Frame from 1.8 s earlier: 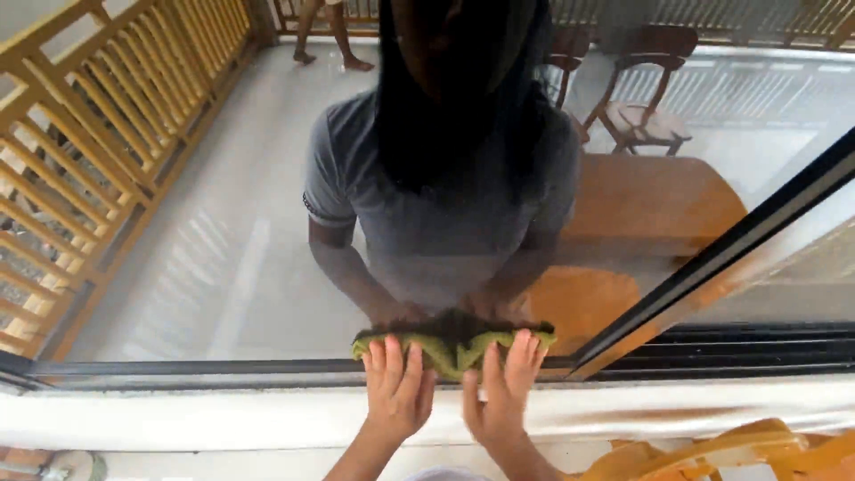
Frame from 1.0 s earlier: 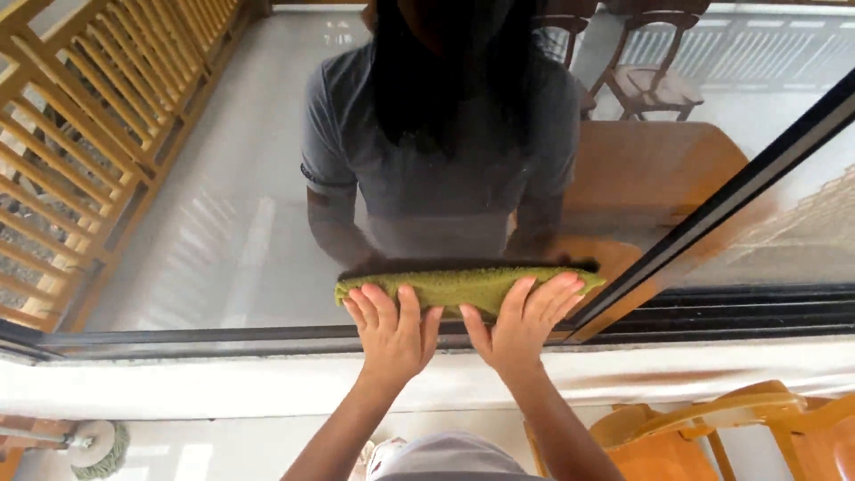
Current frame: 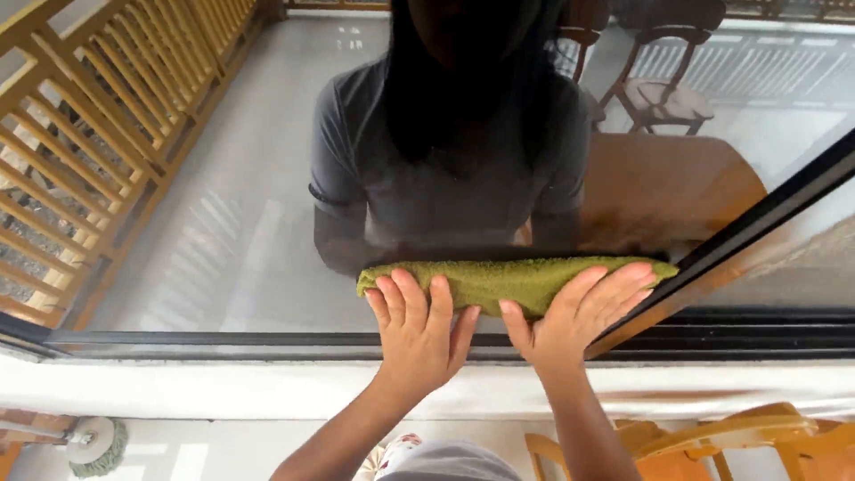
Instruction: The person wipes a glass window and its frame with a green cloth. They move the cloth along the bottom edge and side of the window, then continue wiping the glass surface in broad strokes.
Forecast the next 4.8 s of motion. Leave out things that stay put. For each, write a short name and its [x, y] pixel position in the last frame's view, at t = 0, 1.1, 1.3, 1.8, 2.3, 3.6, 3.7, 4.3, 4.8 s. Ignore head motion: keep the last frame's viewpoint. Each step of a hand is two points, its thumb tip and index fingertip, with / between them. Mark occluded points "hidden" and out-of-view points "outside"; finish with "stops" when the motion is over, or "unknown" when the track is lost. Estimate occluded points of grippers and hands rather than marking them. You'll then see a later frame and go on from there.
green cloth: [510, 283] [499, 320] [495, 329] [490, 360] [485, 353] [466, 357] [467, 357] [483, 340] [479, 338]
left hand: [478, 314]/[439, 276] [472, 348]/[444, 309] [463, 354]/[448, 323] [454, 362]/[462, 352] [427, 360]/[439, 355] [407, 358]/[420, 352] [413, 358]/[426, 351] [412, 338]/[420, 338] [401, 341]/[413, 341]
right hand: [503, 305]/[603, 268] [495, 339]/[570, 306] [497, 347]/[560, 316] [520, 366]/[528, 346] [508, 367]/[524, 345] [504, 370]/[501, 353] [508, 372]/[504, 353] [460, 360]/[533, 328] [449, 351]/[530, 324]

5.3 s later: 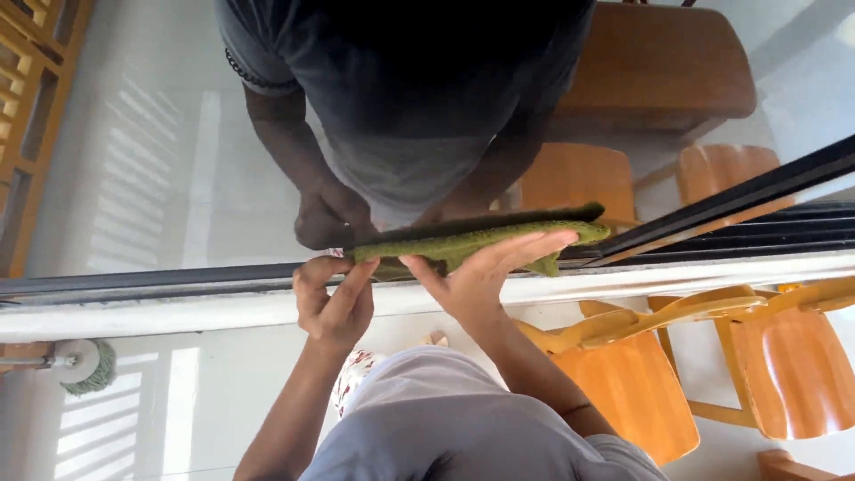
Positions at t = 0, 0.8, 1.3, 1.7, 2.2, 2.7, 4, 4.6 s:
green cloth: [470, 247] [165, 268] [110, 278] [24, 245] [159, 264] [130, 248] [98, 269] [91, 236]
left hand: [358, 258]/[373, 262] [173, 317]/[90, 257] [95, 280]/[6, 264] [38, 269]/outside [172, 282]/[91, 259] [137, 275]/[34, 242] [88, 285]/outside [105, 263]/[4, 236]
right hand: [401, 261]/[539, 229] [189, 298]/[223, 243] [161, 303]/[138, 269] [57, 279]/[61, 222] [163, 283]/[188, 247] [143, 273]/[168, 223] [129, 285]/[123, 246] [105, 263]/[112, 227]

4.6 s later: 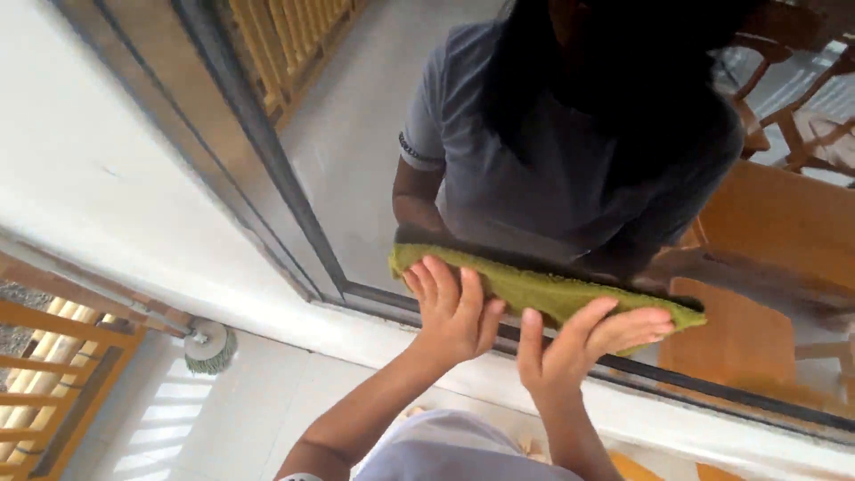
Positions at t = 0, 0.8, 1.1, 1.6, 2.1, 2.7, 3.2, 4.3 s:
green cloth: [534, 293] [591, 326] [625, 346] [748, 389] outside outside outside outside
left hand: [495, 308]/[465, 272] [638, 356]/[597, 305] [624, 356]/[633, 326] [740, 392]/[769, 373] outside outside outside outside
right hand: [533, 316]/[608, 301] [600, 371]/[626, 353] [793, 425]/[836, 424] outside outside outside outside outside

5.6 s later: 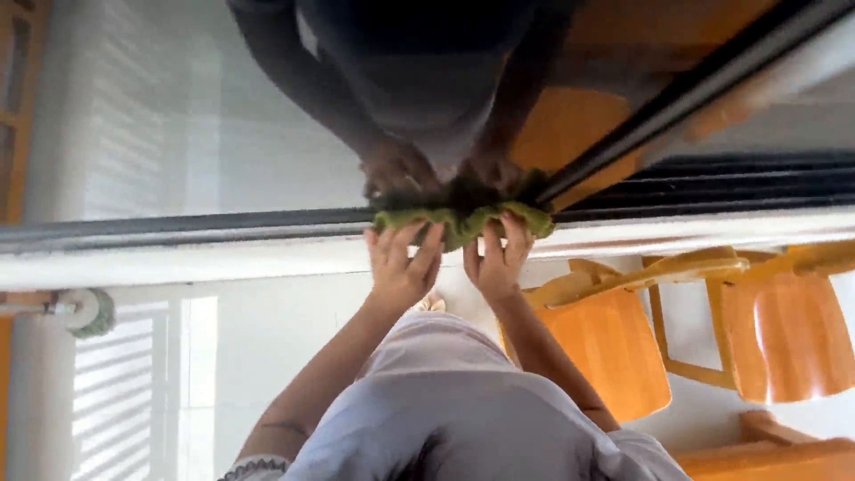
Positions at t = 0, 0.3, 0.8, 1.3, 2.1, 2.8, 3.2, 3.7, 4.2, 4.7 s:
green cloth: [461, 223] [419, 226] [382, 226] [294, 231] [41, 244] outside outside outside outside outside
left hand: [435, 243]/[438, 226] [375, 241]/[380, 232] [355, 237]/[347, 230] [237, 243]/[234, 233] [18, 252]/outside outside outside outside outside outside
right hand: [472, 238]/[480, 226] [431, 242]/[437, 232] [398, 245]/[409, 226] [331, 242]/[333, 230] [72, 257]/[55, 248] [52, 285]/[21, 255] [75, 285]/[37, 241] [42, 287]/[10, 247] [48, 292]/[23, 257] outside

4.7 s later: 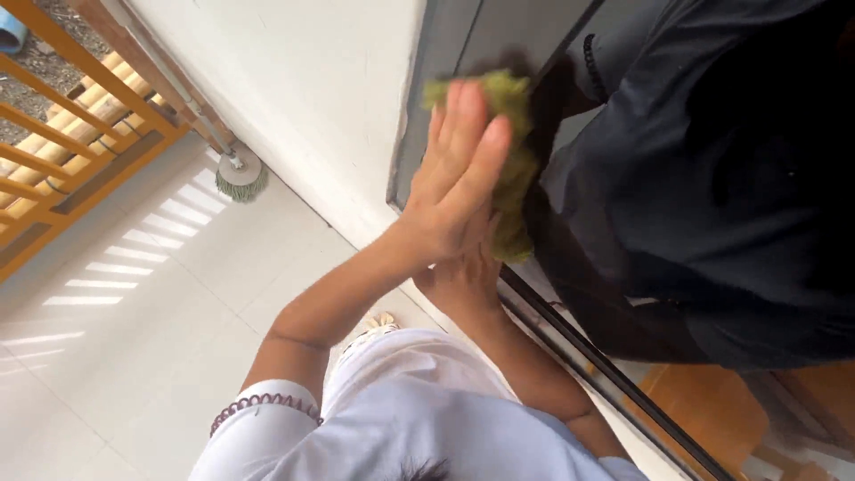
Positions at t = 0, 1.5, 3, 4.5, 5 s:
green cloth: [500, 160] [447, 189] [587, 323] outside outside
left hand: [479, 175]/[502, 128] [441, 192]/[456, 184] [567, 334]/[553, 271] outside outside
right hand: [430, 230]/[441, 188] [396, 245]/[419, 192] [550, 332]/[605, 348] outside outside

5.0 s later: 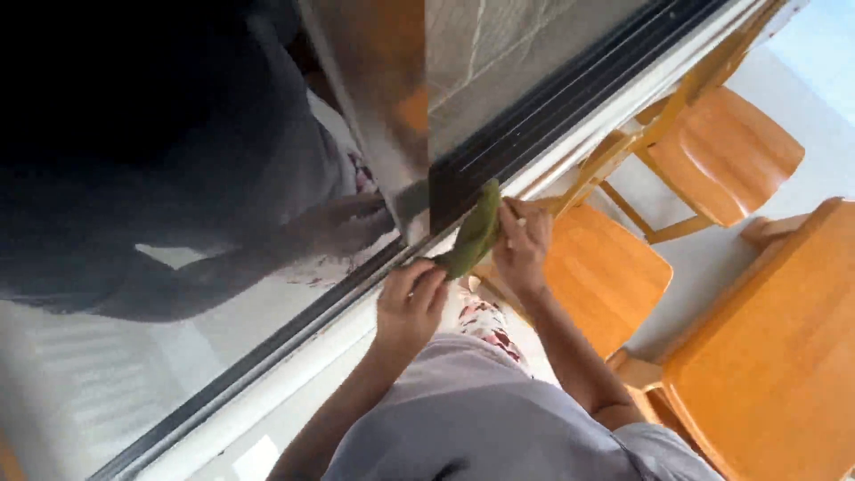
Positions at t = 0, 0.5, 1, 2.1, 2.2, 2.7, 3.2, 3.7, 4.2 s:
green cloth: [473, 234] [504, 139] [509, 137] [519, 127] [509, 136] [514, 140] [498, 152] [463, 188] [475, 177]
left hand: [447, 275]/[446, 266] [502, 182]/[487, 149] [501, 176]/[479, 148] [504, 158]/[497, 132] [486, 171]/[480, 146] [504, 177]/[495, 155] [479, 206]/[473, 185] [455, 248]/[448, 225] [465, 238]/[466, 211]
right hand: [502, 218]/[495, 203] [518, 159]/[510, 129] [522, 147]/[515, 115] [524, 132]/[521, 114] [511, 151]/[505, 130] [533, 147]/[522, 128] [495, 179]/[483, 166] [461, 219]/[446, 206] [477, 209]/[463, 194]

